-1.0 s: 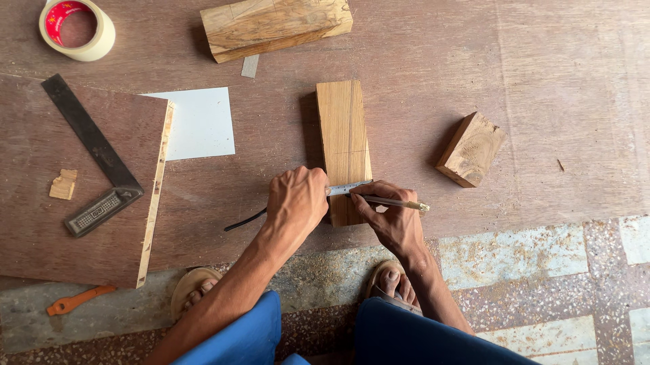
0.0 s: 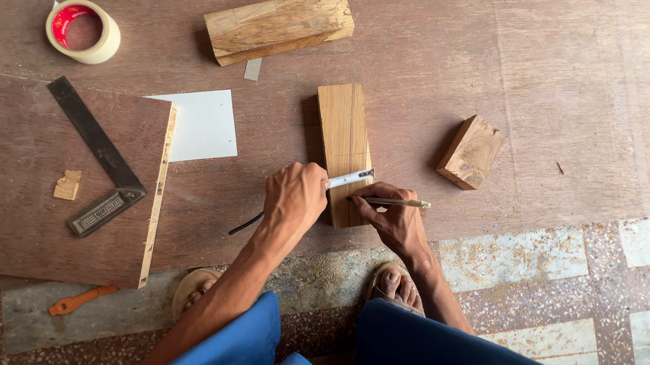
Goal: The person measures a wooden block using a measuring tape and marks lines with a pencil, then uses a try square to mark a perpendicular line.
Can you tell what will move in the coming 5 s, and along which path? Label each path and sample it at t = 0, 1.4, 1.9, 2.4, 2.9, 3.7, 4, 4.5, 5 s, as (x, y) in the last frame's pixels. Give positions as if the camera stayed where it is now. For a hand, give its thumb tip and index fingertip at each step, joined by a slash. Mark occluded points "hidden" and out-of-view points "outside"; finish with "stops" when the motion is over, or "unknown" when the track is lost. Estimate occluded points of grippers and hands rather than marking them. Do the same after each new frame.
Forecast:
smooth wooden block with pencil lines: (345, 152) (337, 157) (327, 173) (333, 179) (321, 199) stops
blue tape measure: (325, 185) (237, 205) (216, 228) stops
pencil: (392, 202) (367, 222) (420, 225) (409, 211) (437, 243) (461, 241) (469, 240) (434, 158) (433, 159)
wooden block with rough broken end: (279, 28) (279, 28) (279, 28) (279, 28) (279, 28) (279, 28) (290, 26) (336, 126) (334, 128)
left hand: (313, 179)/(313, 189) (249, 211)/(253, 186) (270, 189)/(263, 163) (277, 185)/(293, 136) (249, 224)/(232, 186) (204, 97)/(215, 45) (286, 76)/(272, 29) (319, 162)/(323, 101) (144, 148)/(110, 117)
right hand: (355, 201)/(357, 193) (332, 235)/(377, 179) (379, 223)/(410, 184) (384, 219)/(400, 174) (392, 229)/(365, 247) (402, 262)/(392, 262) (414, 245)/(411, 240) (411, 161)/(412, 136) (417, 162)/(412, 124)

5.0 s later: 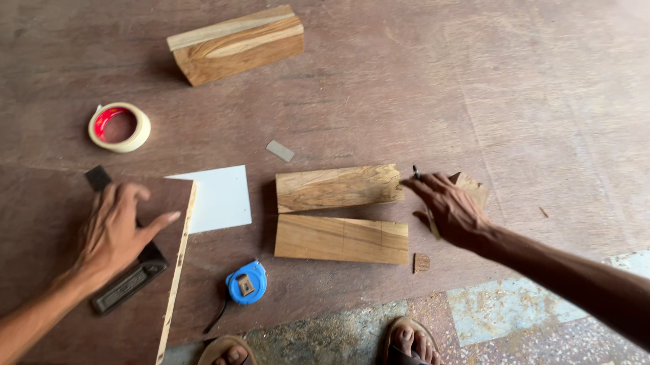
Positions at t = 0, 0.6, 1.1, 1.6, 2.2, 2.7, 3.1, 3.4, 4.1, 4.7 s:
pencil: (427, 208) (406, 184) (438, 183) (444, 181) (439, 196) (441, 198) (431, 195) (423, 193) (403, 188) (412, 172)
wooden block with rough broken end: (338, 189) (343, 186) (349, 209) (349, 209) (349, 209) (349, 209) (349, 209) (349, 209) (338, 209) (346, 175)
metal try square: (140, 251) (130, 222) (129, 226) (125, 227) (126, 220) (127, 215) (139, 218) (149, 221) (180, 230) (298, 233)
left hand: (173, 220)/(146, 195) (171, 267)/(141, 243) (156, 285)/(139, 260) (160, 281)/(144, 253) (159, 279)/(144, 251) (163, 277)/(149, 248) (254, 231)/(244, 208) (246, 232)/(237, 213) (196, 249)/(184, 232) (292, 313)/(298, 294)
right hand: (413, 212)/(404, 180) (397, 210)/(390, 168) (420, 189)/(420, 168) (439, 191)/(438, 190) (432, 195)/(433, 193) (436, 193)/(434, 191) (373, 225)/(372, 215) (425, 204)/(425, 188) (389, 208)/(380, 166) (394, 187)/(386, 155)

